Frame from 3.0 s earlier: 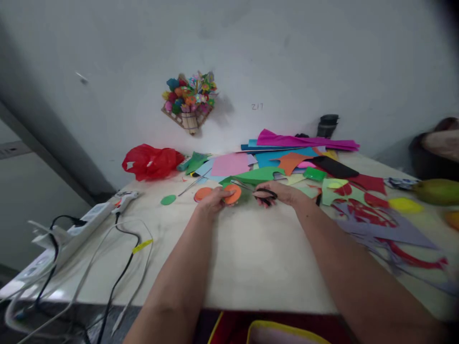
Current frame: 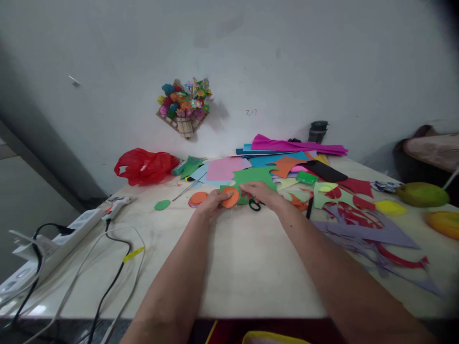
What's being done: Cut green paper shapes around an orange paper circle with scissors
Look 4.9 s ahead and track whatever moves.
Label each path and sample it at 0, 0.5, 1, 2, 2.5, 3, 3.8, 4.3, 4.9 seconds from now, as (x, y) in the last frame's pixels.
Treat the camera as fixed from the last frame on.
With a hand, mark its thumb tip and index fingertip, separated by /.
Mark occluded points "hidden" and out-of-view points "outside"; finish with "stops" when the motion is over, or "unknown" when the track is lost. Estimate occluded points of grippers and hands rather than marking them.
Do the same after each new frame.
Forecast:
black-handled scissors: (252, 200) (253, 203) (253, 203) (253, 203) (253, 203) (253, 197) (262, 185) (259, 192) (255, 194)
orange paper circle with green backing: (229, 197) (234, 199) (234, 191) (234, 192) (232, 190) (230, 189) (224, 188) (223, 188) (228, 190)
left hand: (235, 195)/(230, 196) (240, 197)/(238, 200) (236, 189)/(237, 189) (239, 188)/(238, 188) (237, 186)/(235, 187) (235, 186)/(234, 187) (227, 185)/(228, 185) (226, 185)/(227, 185) (231, 188)/(233, 186)
right hand: (238, 185)/(243, 194) (236, 193)/(239, 195) (239, 187)/(241, 189) (240, 187)/(240, 190) (260, 194)/(259, 193) (257, 203)/(254, 199) (251, 186)/(255, 186) (250, 194)/(258, 197) (245, 196)/(252, 201)

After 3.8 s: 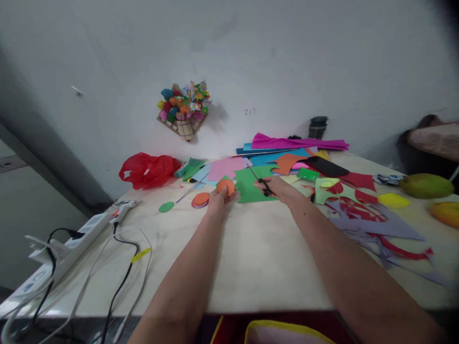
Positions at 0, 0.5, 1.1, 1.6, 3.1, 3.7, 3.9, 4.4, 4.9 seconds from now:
black-handled scissors: (261, 183) (258, 190) (254, 192) (250, 193) stops
right hand: (252, 185)/(256, 185) (251, 193)/(259, 195) (246, 194)/(253, 199) (241, 193)/(249, 199) stops

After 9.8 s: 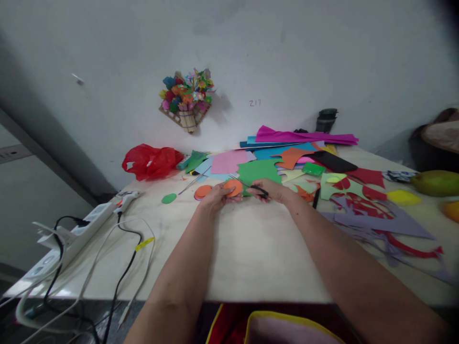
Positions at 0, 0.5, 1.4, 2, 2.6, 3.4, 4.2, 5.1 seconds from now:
black-handled scissors: (252, 187) (252, 187) (254, 188) (255, 188) (254, 190) (255, 184) (253, 195) (253, 198)
right hand: (244, 189)/(255, 193) (246, 189)/(257, 193) (248, 194)/(257, 195) (251, 195)/(259, 195) (249, 195)/(255, 196) (248, 191)/(254, 191) (247, 184)/(249, 189) (243, 182)/(241, 186)

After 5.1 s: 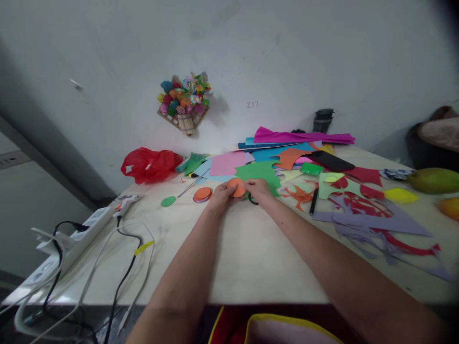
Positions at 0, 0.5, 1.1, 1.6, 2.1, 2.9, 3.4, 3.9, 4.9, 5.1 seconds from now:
black-handled scissors: (252, 199) (252, 195) (255, 188) (253, 183) (250, 186) stops
left hand: (240, 185)/(241, 185) (234, 183)/(234, 184) (232, 182)/(232, 182) (233, 181)/(233, 182) (233, 181)/(230, 183) (232, 181)/(228, 184) (233, 181)/(229, 184) stops
right hand: (241, 184)/(239, 187) (254, 195)/(257, 192) (257, 191)/(254, 184) (243, 185)/(251, 188) (240, 190)/(250, 194) stops

